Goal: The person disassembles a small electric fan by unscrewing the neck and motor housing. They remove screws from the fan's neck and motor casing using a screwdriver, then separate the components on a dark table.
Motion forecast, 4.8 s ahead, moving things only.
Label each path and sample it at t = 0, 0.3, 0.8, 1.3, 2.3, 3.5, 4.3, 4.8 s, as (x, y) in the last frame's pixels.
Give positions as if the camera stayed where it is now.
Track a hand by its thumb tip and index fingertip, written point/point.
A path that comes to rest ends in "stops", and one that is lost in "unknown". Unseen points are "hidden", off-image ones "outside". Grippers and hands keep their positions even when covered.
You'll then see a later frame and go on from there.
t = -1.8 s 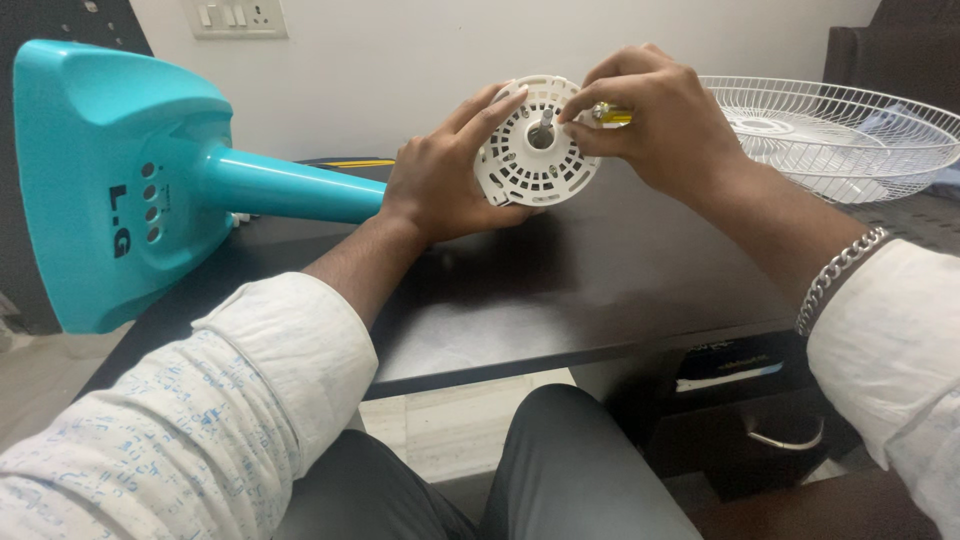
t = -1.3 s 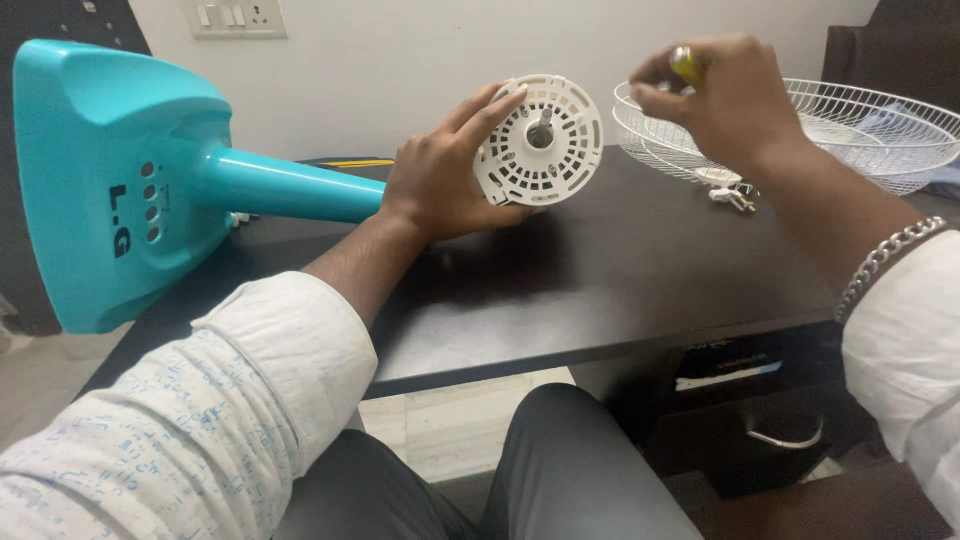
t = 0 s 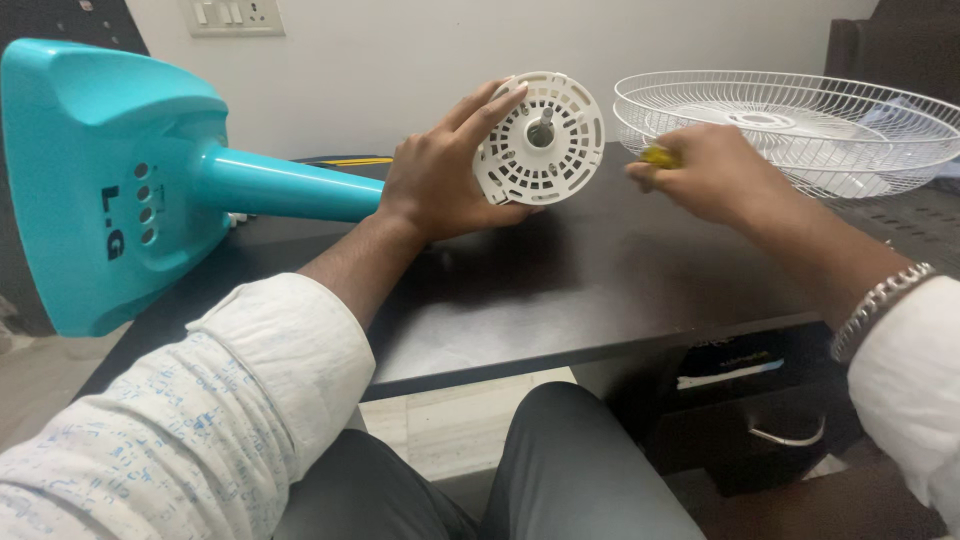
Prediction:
yellow screwdriver: (657, 159) (658, 179) (687, 175) (727, 167) (688, 171) (677, 160) (640, 162) (621, 169)
small metal screw: hidden hidden (612, 154) (661, 201) (661, 201) (661, 201) hidden hidden
right hand: (630, 172)/(643, 182) (618, 166)/(605, 200) (639, 174)/(624, 166) (706, 190)/(713, 190) (671, 201)/(665, 194) (674, 186)/(678, 186) (591, 167)/(612, 146) (582, 178)/(599, 159)

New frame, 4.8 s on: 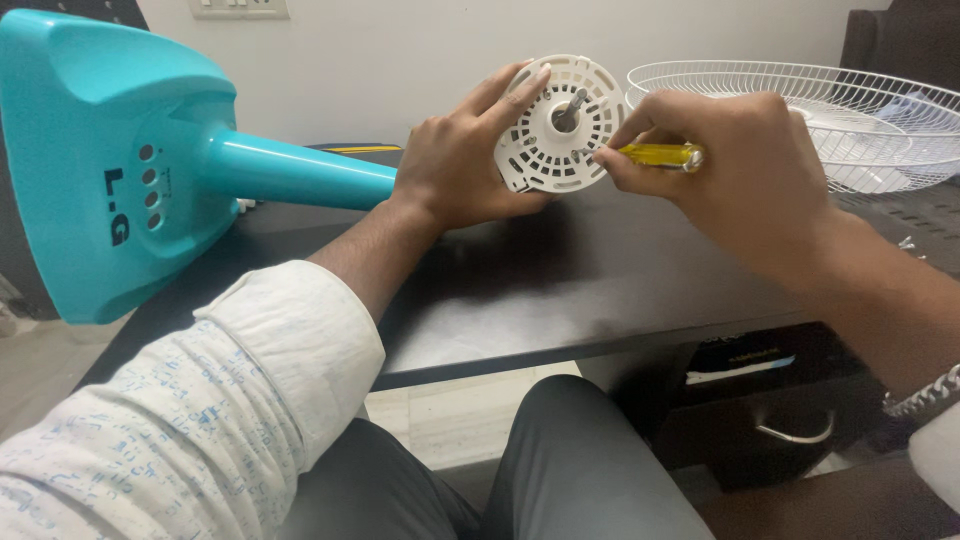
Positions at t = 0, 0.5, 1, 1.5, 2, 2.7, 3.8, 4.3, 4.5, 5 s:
yellow screwdriver: (645, 154) (640, 161) (637, 148) (622, 127) (625, 141) (602, 119) (606, 127) (589, 133) (600, 135) (601, 135)
right hand: (604, 164)/(622, 144) (599, 172)/(619, 151) (596, 171)/(614, 140) (570, 146)/(632, 79) (582, 159)/(613, 83) (600, 127)/(590, 67) (577, 150)/(577, 88) (588, 136)/(569, 90) (585, 156)/(587, 107) (584, 143)/(576, 91)

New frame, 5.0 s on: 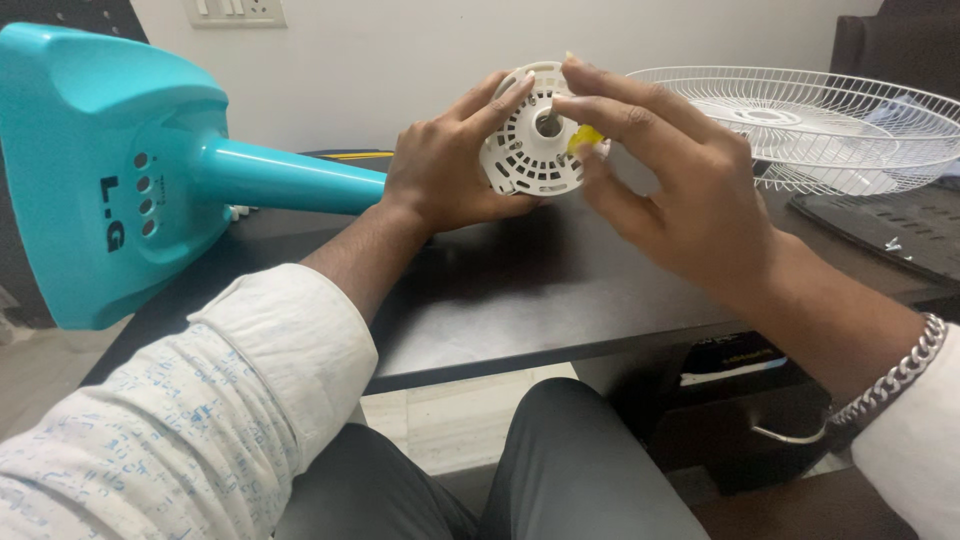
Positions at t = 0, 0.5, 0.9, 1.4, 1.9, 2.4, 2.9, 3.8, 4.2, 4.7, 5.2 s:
yellow screwdriver: (585, 141) (595, 132) (585, 126) (592, 108) (602, 124) (585, 109) (574, 121) (589, 141) (581, 128) (582, 148) (582, 157)
left hand: (541, 195)/(530, 80) (541, 196)/(530, 81) (533, 194)/(524, 79) (534, 187)/(503, 46) (529, 192)/(510, 58) (531, 191)/(509, 56) (530, 191)/(511, 55) (532, 189)/(513, 54) (534, 191)/(513, 55) (534, 189)/(513, 56) (541, 205)/(529, 67)
right hand: (569, 149)/(559, 98) (598, 132)/(585, 87) (595, 123)/(583, 76) (589, 106)/(592, 52) (589, 127)/(588, 89) (583, 99)/(584, 52) (565, 118)/(564, 86) (558, 165)/(550, 113) (583, 129)/(566, 91) (589, 154)/(564, 117) (570, 184)/(560, 162)

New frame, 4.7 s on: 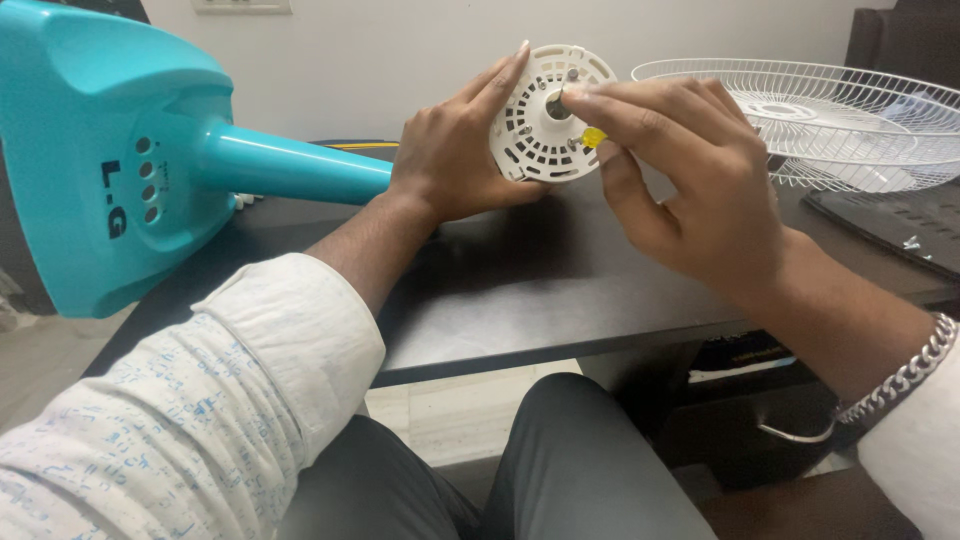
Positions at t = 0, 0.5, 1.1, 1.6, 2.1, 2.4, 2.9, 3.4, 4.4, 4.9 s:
yellow screwdriver: (594, 137) (595, 145) (596, 156) (589, 152) (592, 151) (594, 150) (600, 139) (605, 125) (594, 129) (597, 127)
left hand: (541, 180)/(522, 42) (548, 197)/(538, 53) stops
right hand: (601, 142)/(577, 104) (581, 174)/(571, 150) (579, 178)/(579, 135) (563, 181)/(568, 124) (553, 181)/(553, 125) (602, 159)/(584, 125) (610, 138)/(592, 95) (598, 130)/(589, 79) (579, 129)/(578, 73) (565, 131)/(566, 73)

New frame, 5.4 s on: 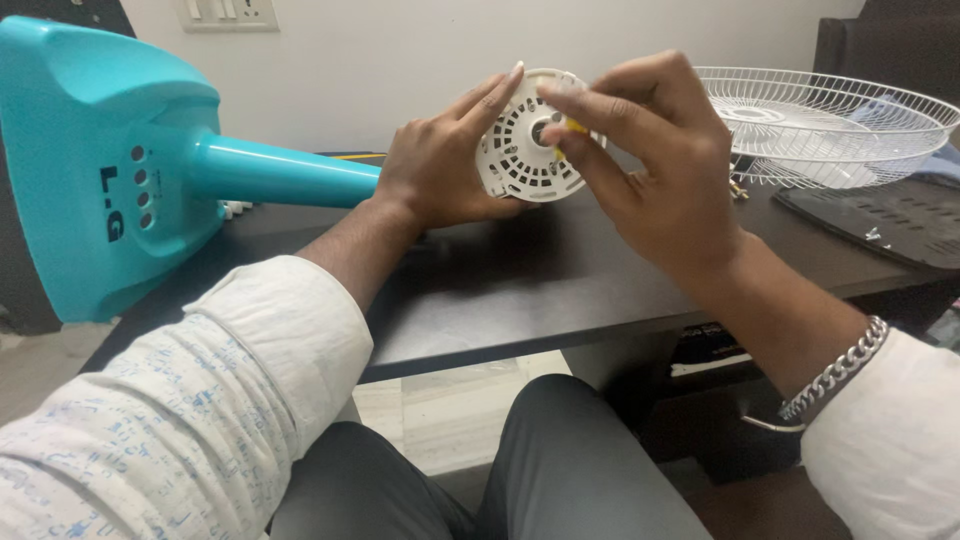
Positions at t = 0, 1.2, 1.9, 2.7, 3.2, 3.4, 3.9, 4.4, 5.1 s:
yellow screwdriver: (570, 132) (608, 158) (584, 155) (588, 154) (589, 144) (635, 112) (721, 159) (701, 159) (723, 102)
small metal screw: (554, 168) (554, 168) (552, 165) (552, 166) (554, 151) (589, 126) (691, 180) (676, 187) (671, 188)
right hand: (542, 134)/(543, 89) (547, 187)/(573, 164) (544, 177)/(564, 162) (550, 182)/(563, 164) (550, 161)/(570, 153) (584, 131)/(597, 117) (688, 191)/(701, 173) (678, 190)/(680, 176) (782, 29)/(727, 94)

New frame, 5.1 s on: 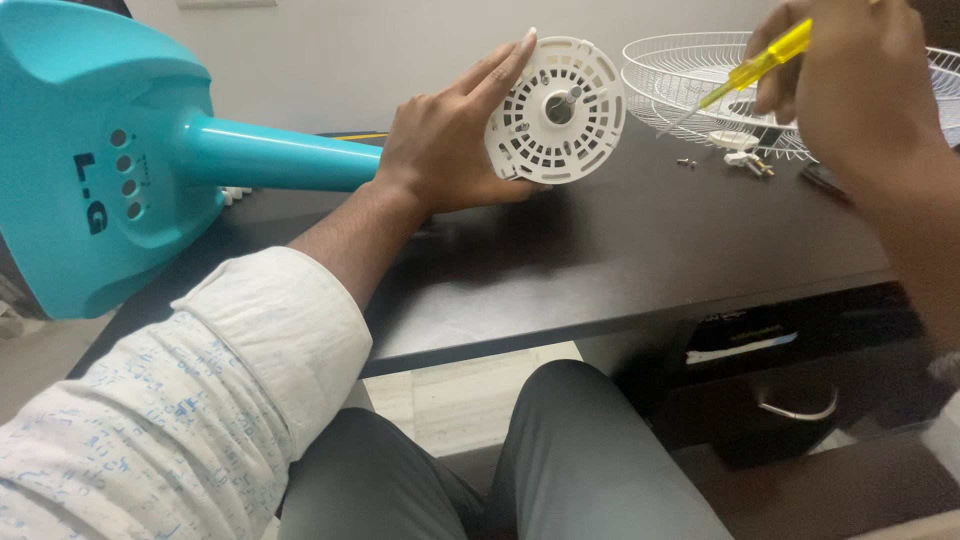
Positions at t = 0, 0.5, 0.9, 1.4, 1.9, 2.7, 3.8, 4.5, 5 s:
yellow screwdriver: (753, 67) (619, 131) (600, 129) (578, 97) (622, 45) (619, 58) (614, 53) (612, 35) (591, 15)
right hand: outside/(757, 59) (591, 129)/(617, 116) (567, 132)/(593, 108) (546, 121)/(577, 91) (589, 59)/(612, 42) (590, 67)/(599, 55) (591, 87)/(598, 61) (565, 50)/(586, 13) (560, 13)/outside

